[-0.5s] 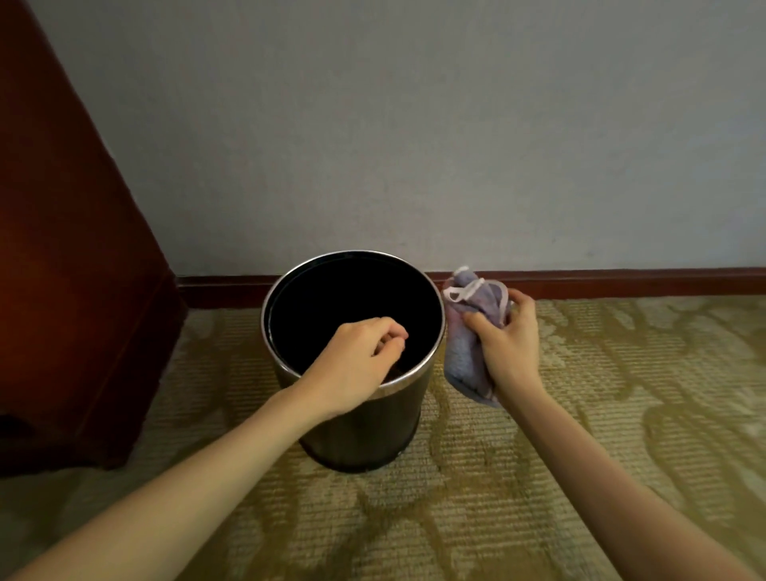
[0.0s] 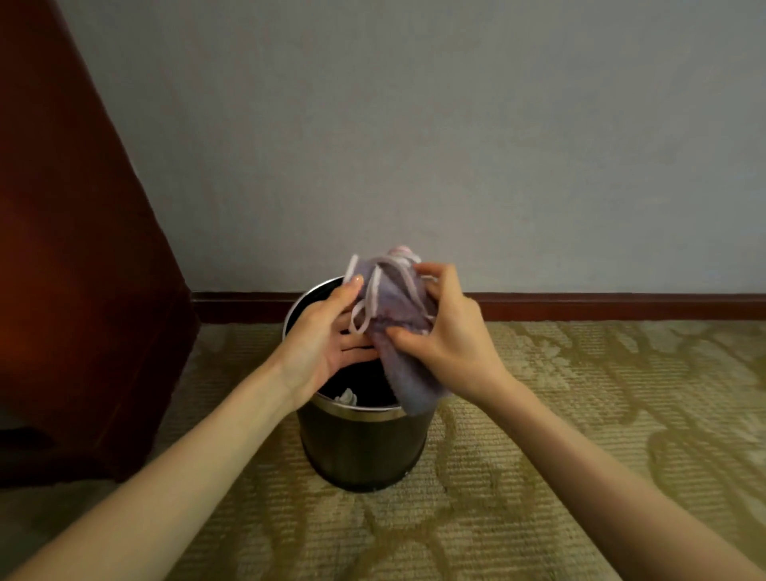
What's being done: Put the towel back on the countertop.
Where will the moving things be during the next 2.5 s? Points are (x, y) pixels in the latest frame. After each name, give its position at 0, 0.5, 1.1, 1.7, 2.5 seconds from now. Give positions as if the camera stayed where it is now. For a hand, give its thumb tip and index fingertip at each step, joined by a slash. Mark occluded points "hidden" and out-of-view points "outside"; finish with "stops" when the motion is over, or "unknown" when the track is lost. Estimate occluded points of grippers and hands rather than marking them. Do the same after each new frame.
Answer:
purple towel with white trim: (395, 317) (330, 81) hidden hidden hidden
left hand: (363, 281)/(392, 290) (304, 59)/(329, 71) unknown
right hand: (385, 330)/(408, 270) (320, 78)/outside unknown

